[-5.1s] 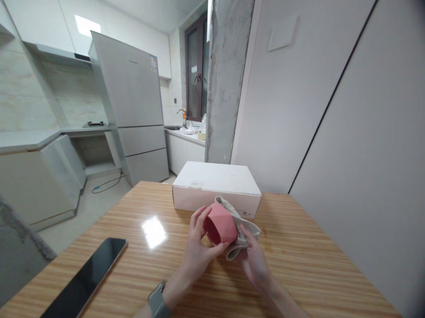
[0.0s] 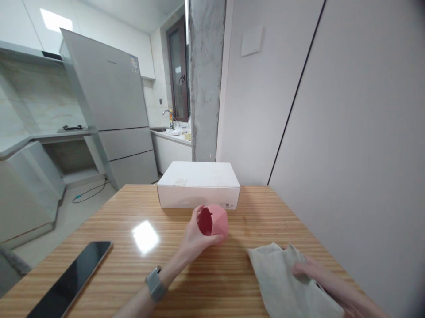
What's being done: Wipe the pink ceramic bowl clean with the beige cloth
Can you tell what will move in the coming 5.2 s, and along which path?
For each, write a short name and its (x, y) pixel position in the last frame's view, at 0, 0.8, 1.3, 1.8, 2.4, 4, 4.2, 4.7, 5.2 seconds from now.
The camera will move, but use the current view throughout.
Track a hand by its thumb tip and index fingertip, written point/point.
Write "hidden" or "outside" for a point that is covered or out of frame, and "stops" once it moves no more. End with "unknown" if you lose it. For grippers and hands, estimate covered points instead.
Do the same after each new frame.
pink ceramic bowl: (213, 223) (270, 227) (265, 222) stops
beige cloth: (289, 283) (293, 280) (296, 278) stops
left hand: (221, 236)/(205, 206) (281, 242)/(267, 216) (255, 243)/(259, 240) (205, 279)/(202, 296) (205, 282)/(202, 298) (204, 284)/(203, 296) (204, 283)/(203, 296) (212, 266)/(215, 268) (277, 239)/(263, 211)

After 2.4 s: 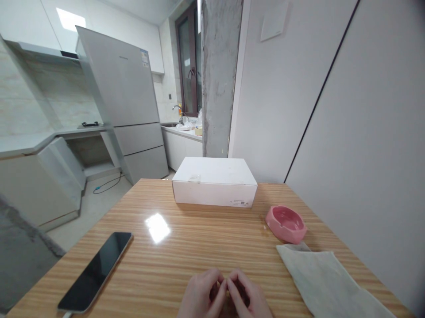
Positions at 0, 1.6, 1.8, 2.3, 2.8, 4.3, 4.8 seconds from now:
pink ceramic bowl: (286, 223) (286, 223) (286, 223) (286, 223) (288, 224) (171, 212) (171, 212)
beige cloth: (327, 284) (327, 284) (327, 284) (327, 284) (327, 284) (327, 284) (232, 271)
left hand: (226, 281)/(224, 297) (224, 282)/(224, 294) (225, 282)/(224, 294) (233, 266)/(236, 268) (303, 242)/(284, 211) (284, 292)/(300, 279) (215, 255)/(225, 258)

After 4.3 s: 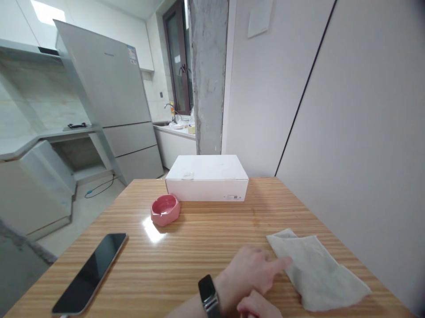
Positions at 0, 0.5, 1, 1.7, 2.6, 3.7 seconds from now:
beige cloth: (317, 269) (224, 259) (154, 259) (148, 260) stops
left hand: (273, 274)/(287, 262) (209, 246)/(218, 248) (138, 257)/(136, 243) (218, 273)/(221, 281) stops

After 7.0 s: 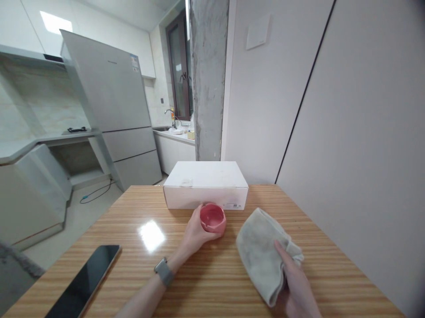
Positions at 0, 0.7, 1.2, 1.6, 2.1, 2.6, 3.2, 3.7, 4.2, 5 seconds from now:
pink ceramic bowl: (212, 220) (213, 235) (201, 229) (207, 227) (198, 252) (211, 230) (208, 243) (206, 239) (211, 235) (210, 239)
beige cloth: (266, 252) (223, 222) (211, 247) (221, 227) (214, 252) (226, 233) (221, 238) (223, 240) (224, 235) (223, 242)
left hand: (221, 233)/(208, 203) (200, 212)/(212, 214) (203, 217)/(208, 225) (205, 217)/(215, 212) (207, 218)/(216, 234) (207, 220)/(216, 216) (206, 217)/(216, 224) (202, 213)/(218, 223) (206, 219)/(211, 227) (206, 219)/(217, 227)
right hand: (269, 241)/(263, 238) (228, 232)/(221, 221) (215, 264)/(203, 249) (219, 243)/(208, 224) (211, 276)/(200, 253) (224, 250)/(214, 232) (219, 257)/(209, 241) (219, 258)/(209, 241) (222, 251)/(213, 241) (220, 257)/(212, 248)

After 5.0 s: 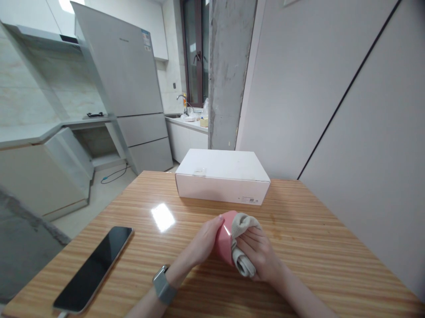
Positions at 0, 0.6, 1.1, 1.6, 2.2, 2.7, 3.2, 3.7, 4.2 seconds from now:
pink ceramic bowl: (226, 237) (220, 242) (234, 228) (227, 237) (223, 242) (234, 230) (221, 249) (233, 232) (219, 250)
beige cloth: (243, 243) (238, 247) (252, 230) (242, 243) (243, 252) (250, 238) (243, 259) (252, 238) (239, 262)
left hand: (222, 215)/(234, 224) (224, 212)/(232, 220) (229, 219)/(237, 219) (228, 216)/(238, 221) (221, 211)/(237, 223) (231, 221)/(238, 216) (224, 213)/(237, 229) (229, 219)/(237, 219) (223, 214)/(236, 231)
right hand: (240, 261)/(229, 248) (239, 260)/(224, 245) (245, 247)/(235, 231) (239, 259)/(228, 246) (239, 271)/(226, 252) (244, 254)/(236, 246) (239, 271)/(227, 264) (247, 256)/(238, 245) (237, 272)/(229, 268)

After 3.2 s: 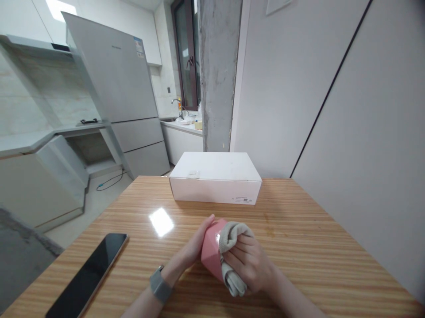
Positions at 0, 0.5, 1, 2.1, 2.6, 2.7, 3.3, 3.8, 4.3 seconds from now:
pink ceramic bowl: (213, 248) (224, 232) (211, 250) (217, 244) (228, 231) (222, 237) (227, 228) (214, 248) (227, 235)
beige cloth: (233, 256) (242, 235) (230, 260) (233, 250) (247, 234) (239, 245) (244, 233) (232, 254) (246, 243)
left hand: (216, 213)/(228, 228) (219, 218)/(229, 219) (215, 214)/(228, 230) (219, 217)/(228, 224) (221, 222)/(230, 221) (212, 214)/(223, 225) (221, 224)/(229, 218) (219, 217)/(228, 228) (216, 218)/(225, 224)
right hand: (228, 268)/(218, 262) (237, 253)/(229, 244) (227, 269)/(221, 266) (226, 265)/(220, 257) (241, 252)/(230, 236) (234, 262)/(224, 249) (238, 248)/(230, 238) (228, 268)/(220, 263) (238, 257)/(229, 248)

